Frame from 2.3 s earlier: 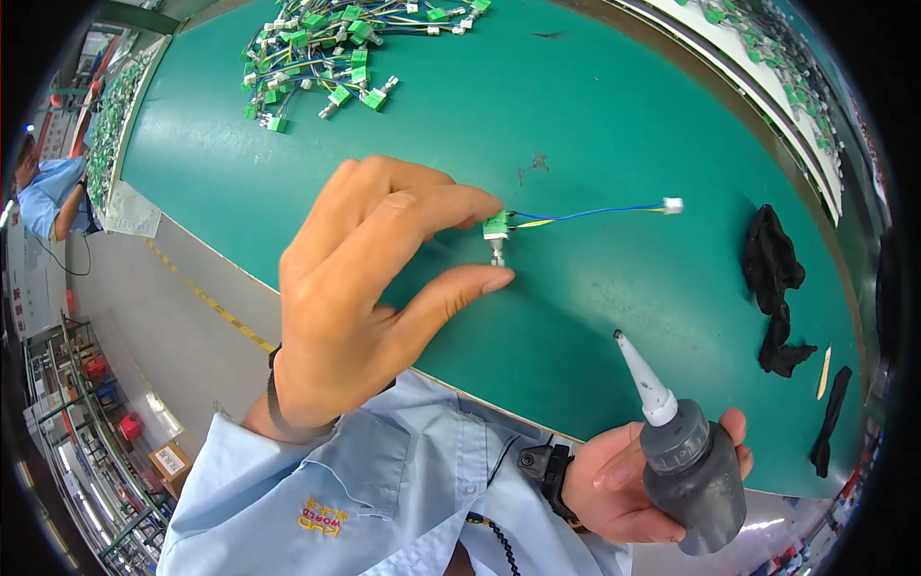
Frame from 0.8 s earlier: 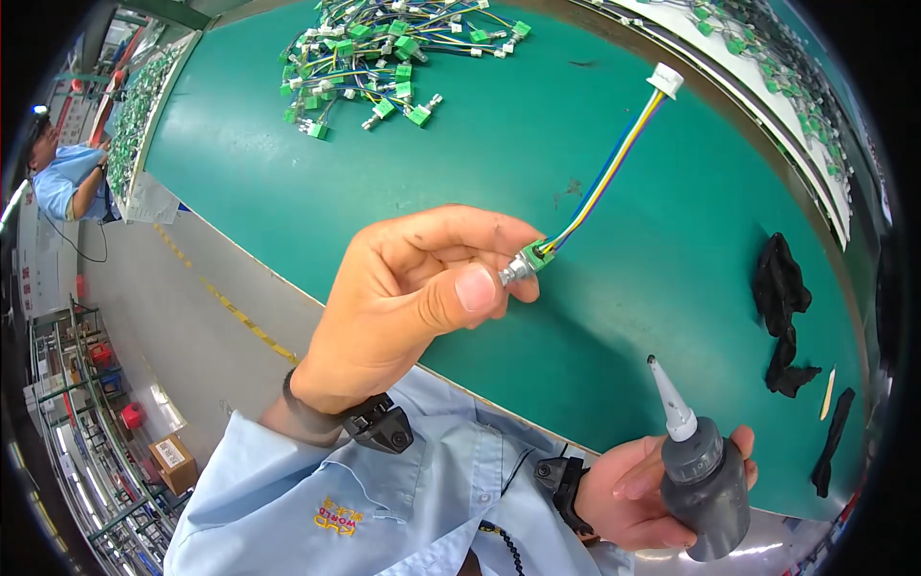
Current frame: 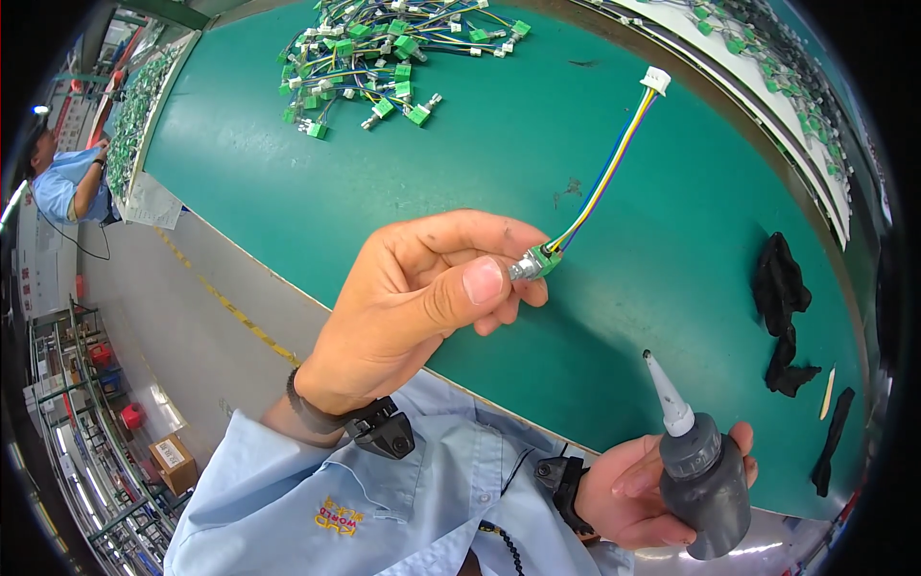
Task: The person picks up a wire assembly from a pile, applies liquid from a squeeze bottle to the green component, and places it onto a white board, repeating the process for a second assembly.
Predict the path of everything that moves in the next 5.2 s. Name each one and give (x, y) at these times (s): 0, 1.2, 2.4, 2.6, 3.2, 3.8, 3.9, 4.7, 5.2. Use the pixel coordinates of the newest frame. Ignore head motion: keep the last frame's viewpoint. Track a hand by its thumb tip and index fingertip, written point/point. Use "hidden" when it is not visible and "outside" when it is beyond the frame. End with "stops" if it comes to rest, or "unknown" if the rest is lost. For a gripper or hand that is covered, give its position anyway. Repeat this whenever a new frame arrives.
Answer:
wire assembly with green component and white plug: (593, 200) (834, 134) outside outside outside hidden hidden hidden hidden
dark squeeze bottle with white nozzle: (699, 475) (676, 471) (670, 464) (668, 469) (772, 439) (780, 419) (781, 425) (766, 472) (764, 463)
crumpled black cloth: (781, 305) (781, 305) (781, 305) (781, 305) (781, 305) (764, 333) (754, 349) (736, 328) (736, 328)
left hand: (492, 262)/(532, 243) (629, 96)/(643, 18) outside outside (751, 199)/(762, 193) (751, 324)/(762, 305) (753, 336)/(763, 318) (665, 129)/(653, 115) outside
right hand: (696, 537)/(748, 457) (659, 527)/(720, 438) (660, 497)/(721, 424) (638, 493)/(721, 432) (779, 479)/(787, 418) (792, 440)/(794, 400) (791, 445)/(795, 404) (770, 509)/(783, 454) (753, 468)/(790, 468)

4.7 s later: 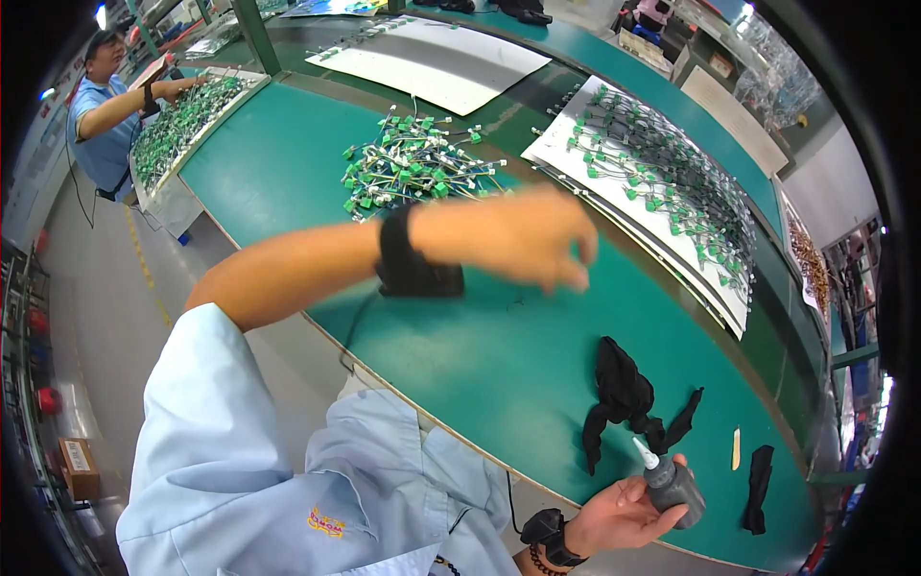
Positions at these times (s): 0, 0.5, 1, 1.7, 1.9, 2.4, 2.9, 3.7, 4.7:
wire assembly with green component and white plug: hidden hidden (407, 66) (466, 334) (466, 334) (499, 334) (517, 324) (541, 337) (543, 341)
dark squeeze bottle with white nozzle: (671, 488) (667, 481) (661, 461) (641, 482) (614, 466) (584, 477) (579, 477) (571, 478) (572, 475)
left hand: (577, 268)/(573, 259) (438, 120)/(438, 117) (412, 74)/(416, 72) (454, 298)/(459, 273) (429, 314)/(432, 286) (455, 335)/(454, 312) (480, 348)/(481, 334) (486, 355)/(483, 340) (489, 359)/(483, 341)
right hand: (684, 513)/(683, 474) (657, 485)/(693, 482) (648, 473)/(693, 475) (664, 499)/(661, 460) (638, 489)/(642, 444) (595, 502)/(640, 458) unknown

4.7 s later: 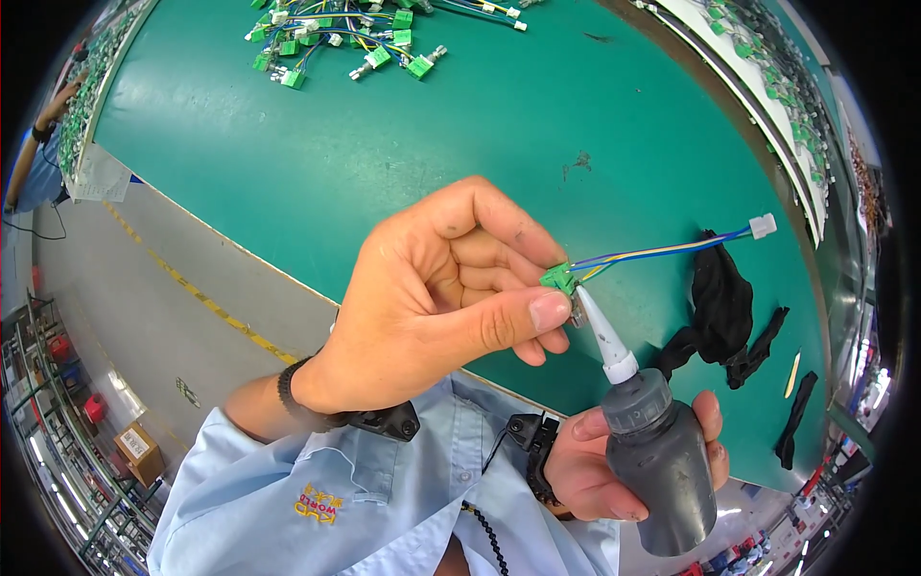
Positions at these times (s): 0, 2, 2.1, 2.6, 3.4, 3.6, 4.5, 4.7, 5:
wire assembly with green component and white plug: (645, 253) (630, 240) (631, 239) (631, 238) (633, 243) (627, 234) (533, 171) (554, 188) (608, 212)
dark squeeze bottle with white nozzle: (656, 449) (662, 445) (665, 443) (672, 435) (685, 431) (683, 431) (677, 429) (673, 434) (666, 448)
left hand: (557, 298)/(539, 255) (551, 298)/(547, 264) (547, 295)/(547, 264) (548, 295)/(555, 264) (528, 266)/(543, 235) (522, 253)/(530, 209) (480, 187)/(468, 143) (490, 206)/(478, 164) (540, 262)/(531, 223)
right hand: (667, 510)/(739, 434) (658, 484)/(732, 407) (653, 487)/(730, 409) (660, 492)/(730, 418) (699, 492)/(737, 410) (699, 492)/(736, 411) (695, 487)/(738, 410) (692, 493)/(738, 423) (694, 489)/(741, 417)

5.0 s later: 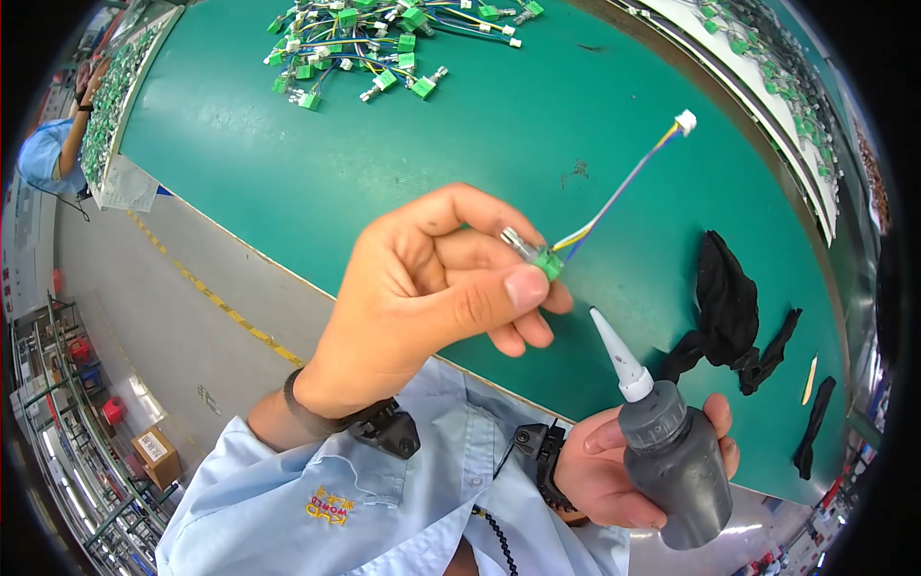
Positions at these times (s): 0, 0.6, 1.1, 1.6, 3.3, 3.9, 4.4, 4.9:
wire assembly with green component and white plug: (599, 216) (619, 237) (614, 244) (626, 246) (640, 237) (639, 234) (641, 241) (633, 235)
left hand: (527, 264)/(522, 229) (546, 281)/(542, 246) (544, 285)/(533, 255) (542, 285)/(557, 263) (528, 264)/(566, 253) (523, 269)/(561, 266) (531, 271)/(565, 264) (525, 265)/(557, 254)

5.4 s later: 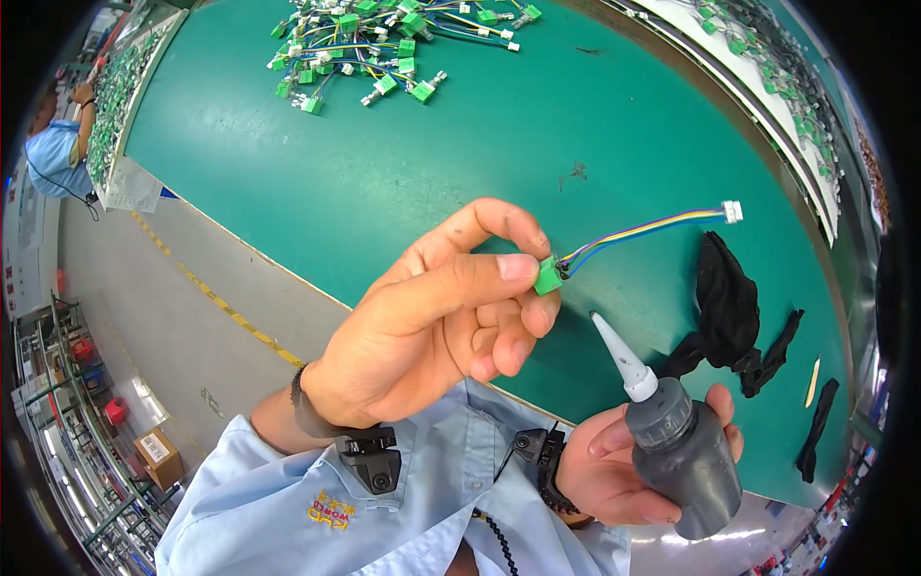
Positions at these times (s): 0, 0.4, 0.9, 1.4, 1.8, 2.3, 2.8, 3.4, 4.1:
wire assembly with green component and white plug: (630, 232) (617, 242) (599, 224) (586, 236) (599, 235) (609, 217) (601, 209) (692, 55) outside
left hand: (512, 253)/(533, 234) (504, 236)/(524, 224) (508, 265)/(486, 214) (493, 215)/(504, 187) (486, 203)/(504, 199) (493, 222)/(512, 244) (495, 220)/(517, 254) (597, 5)/outside outside
right hand: (683, 518)/(737, 424) (683, 519)/(735, 425) (686, 518)/(737, 424) (684, 518)/(735, 423) (684, 517)/(736, 422) (684, 518)/(736, 422) (683, 514)/(734, 419) (682, 510)/(733, 424) (670, 486)/(707, 416)

